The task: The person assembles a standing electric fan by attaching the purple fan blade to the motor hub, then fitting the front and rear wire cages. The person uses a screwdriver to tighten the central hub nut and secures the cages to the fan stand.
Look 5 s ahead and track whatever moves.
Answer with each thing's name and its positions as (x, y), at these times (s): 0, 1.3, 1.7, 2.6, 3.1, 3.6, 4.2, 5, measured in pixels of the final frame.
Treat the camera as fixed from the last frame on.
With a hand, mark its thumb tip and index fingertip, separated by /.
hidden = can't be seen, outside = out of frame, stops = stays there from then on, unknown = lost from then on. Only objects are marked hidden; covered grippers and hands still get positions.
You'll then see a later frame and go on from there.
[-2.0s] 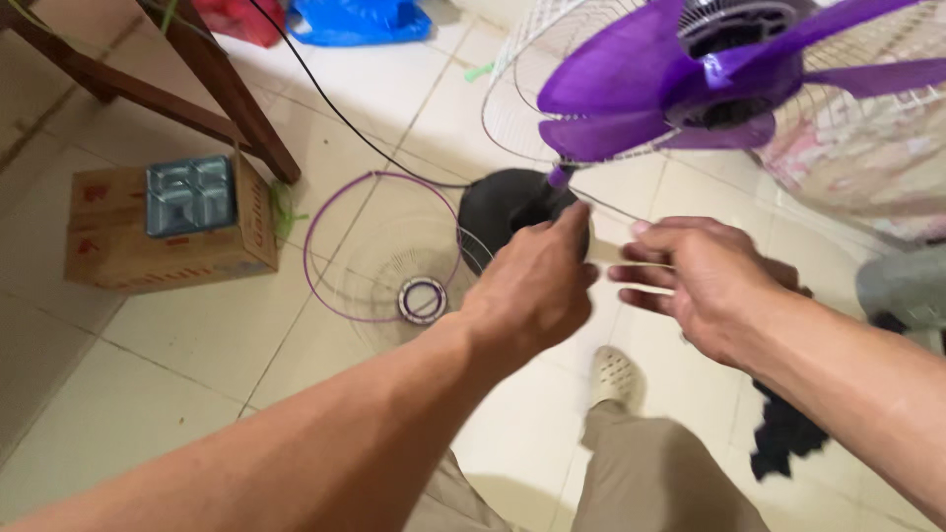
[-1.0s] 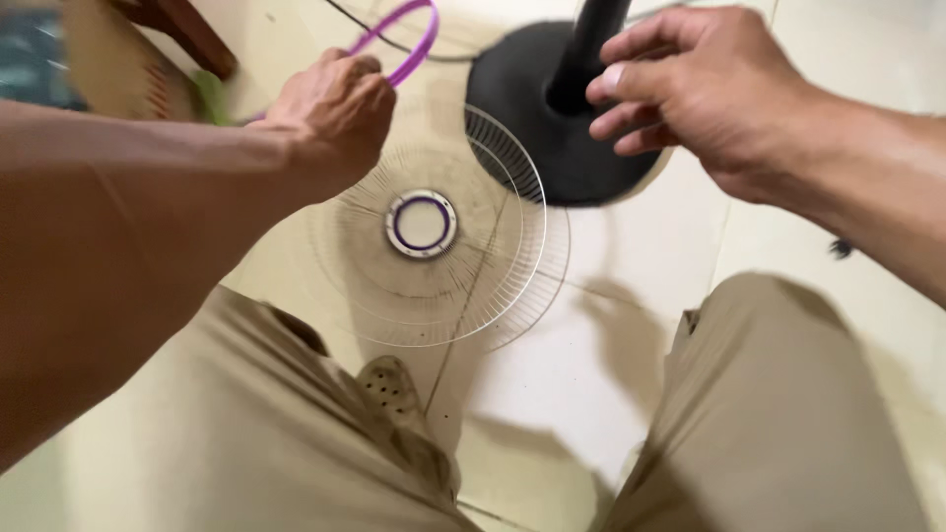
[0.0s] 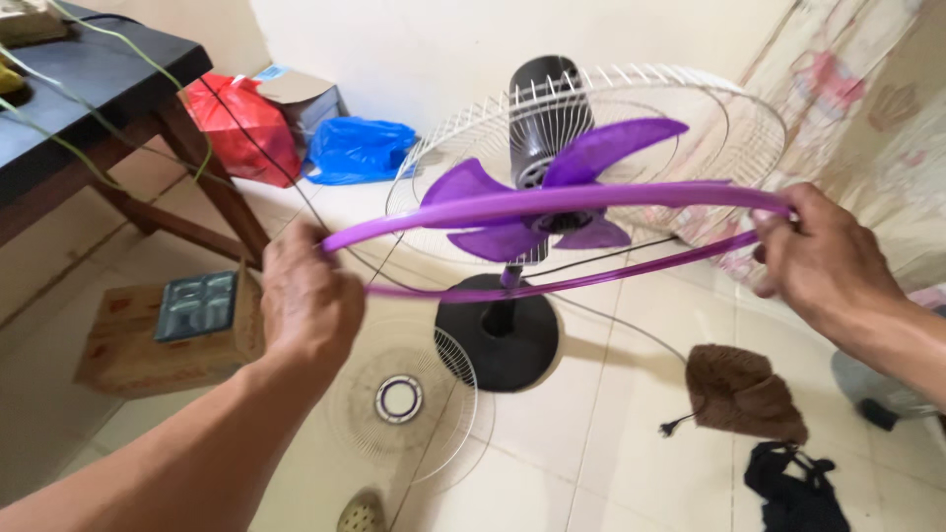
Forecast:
purple plastic rim ring: (554, 241) (616, 172) (615, 171) (654, 165) (637, 153) (633, 179) (612, 191) (612, 186)
left hand: (329, 259)/(335, 245) (389, 204)/(386, 214) (393, 199)/(390, 208) (550, 77)/(538, 63) (450, 128)/(450, 102) (368, 198)/(368, 215) (371, 215)/(381, 227) (382, 190)/(377, 199)
right hand: (761, 219)/(767, 232) (776, 173)/(764, 183) (772, 175)/(761, 177) (780, 109)/(777, 129) (785, 154)/(784, 156) (778, 189)/(761, 190) (769, 190)/(753, 199) (772, 199)/(756, 220)

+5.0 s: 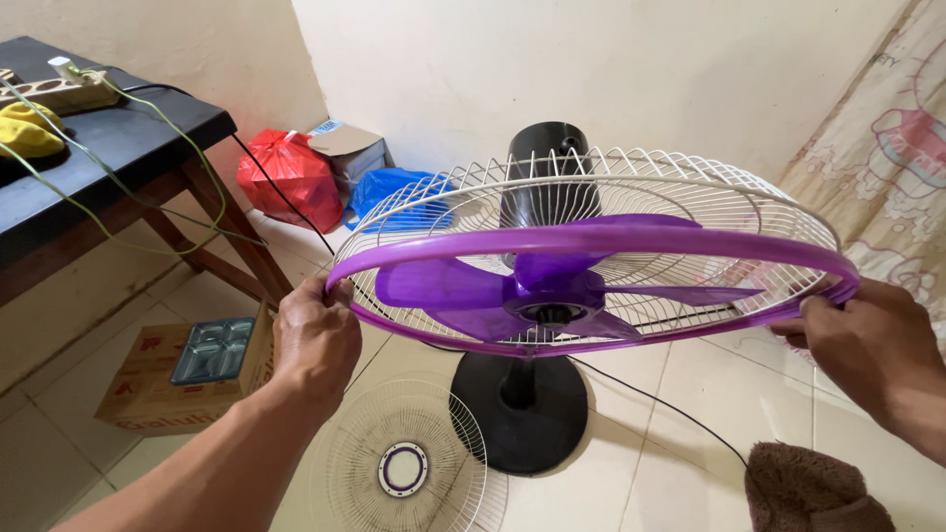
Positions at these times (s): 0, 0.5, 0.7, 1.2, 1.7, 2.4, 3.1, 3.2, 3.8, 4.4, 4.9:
purple plastic rim ring: (591, 291) (600, 284) (605, 280) (607, 266) (613, 262) (607, 285) (545, 271) (544, 271) (575, 257) stops
white wire front fan grille: (402, 468) (402, 468) (402, 468) (402, 468) (402, 468) (402, 468) (402, 468) (402, 468) (402, 468) (402, 468) (443, 504)
left hand: (344, 279)/(347, 285) (352, 280)/(351, 289) (351, 278)/(351, 291) (449, 217)/(443, 170) (489, 216)/(438, 201) (384, 236)/(376, 213) (469, 321)/(471, 314) (468, 320)/(466, 317) (400, 360)/(394, 351) outside outside
right hand: (818, 310)/(800, 331) (815, 302)/(804, 328) (823, 304)/(804, 322) (807, 287)/(811, 294) (784, 255)/(815, 280) (780, 297)/(801, 322) (649, 327)/(649, 324) (646, 325)/(646, 323) (614, 385)/(614, 385) (499, 481)/(507, 465) (532, 509)/(538, 500)

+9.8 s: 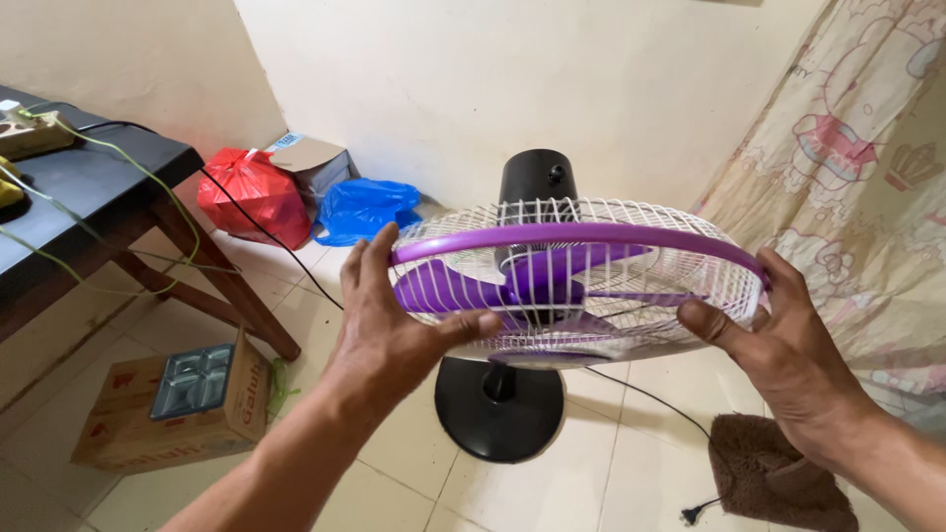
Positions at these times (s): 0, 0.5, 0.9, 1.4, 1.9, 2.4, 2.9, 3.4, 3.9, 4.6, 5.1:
purple plastic rim ring: (576, 284) (529, 313) (529, 313) (529, 313) (529, 313) (529, 313) (529, 313) (529, 313) (528, 281) (535, 285) (521, 279)
white wire front fan grille: (566, 307) (523, 338) (523, 338) (523, 338) (523, 338) (523, 338) (523, 338) (523, 338) (527, 305) (535, 307) (523, 305)
left hand: (502, 323)/(387, 217) (481, 343)/(397, 231) outside/(411, 392) unknown
right hand: (677, 313)/(731, 257) (643, 350)/(718, 273) outside/(768, 404) unknown

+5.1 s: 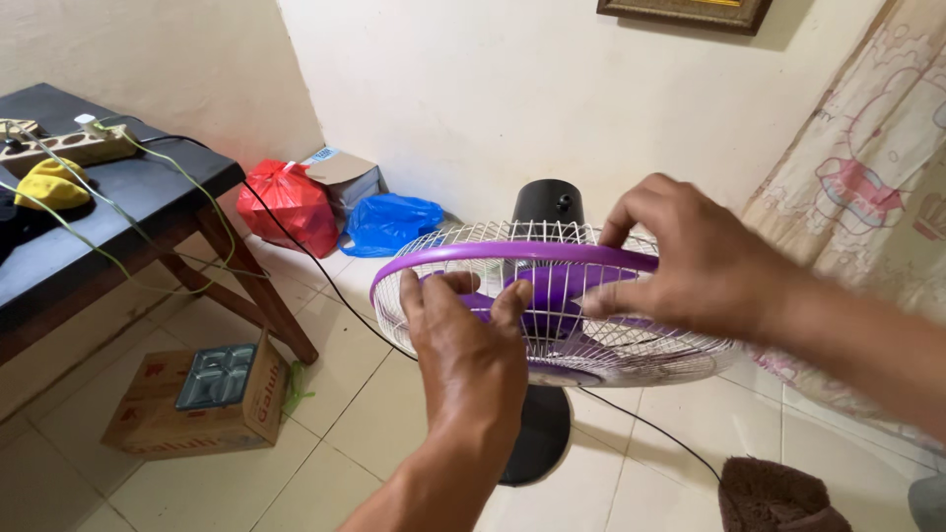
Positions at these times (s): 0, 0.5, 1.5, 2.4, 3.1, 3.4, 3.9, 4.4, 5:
purple plastic rim ring: (550, 303) (577, 310) (581, 283) (518, 346) (407, 488) (400, 500) (375, 521) (352, 348) (352, 348)
white wire front fan grille: (550, 328) (570, 328) (579, 318) (454, 500) (394, 526) (406, 530) outside stops
left hand: (517, 284)/(467, 282) (545, 288)/(485, 291) (484, 305)/(415, 272) (463, 436)/(410, 432) (354, 480)/(326, 475) unknown
right hand: (592, 314)/(618, 258) (625, 342)/(658, 308) (720, 244)/(717, 237) (584, 395)/(587, 393) (482, 490)/(472, 491) (462, 524)/(458, 522) (453, 480)/(452, 471) (545, 336)/(536, 333) (585, 275)/(586, 290)

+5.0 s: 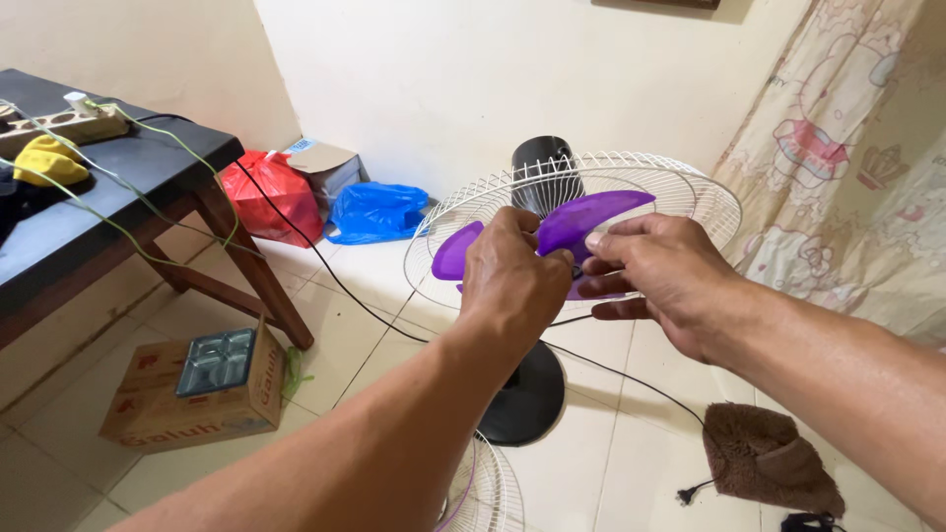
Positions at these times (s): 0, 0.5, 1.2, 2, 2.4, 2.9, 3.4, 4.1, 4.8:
black hub nut: hidden (571, 256) (582, 292) (573, 277) (580, 285) stops
left hand: (567, 256)/(529, 228) (571, 239)/(544, 209) (583, 235)/(573, 249) (574, 242)/(576, 243) (573, 238)/(576, 232) (573, 237)/(574, 234) (572, 232)/(571, 231) stops
right hand: (591, 239)/(590, 249) (605, 260)/(588, 268) (578, 292)/(561, 285) (570, 272)/(555, 260) (573, 291)/(560, 281) (590, 290)/(572, 286) (593, 282)/(565, 279) (588, 281)/(562, 276) (585, 293)/(559, 289)

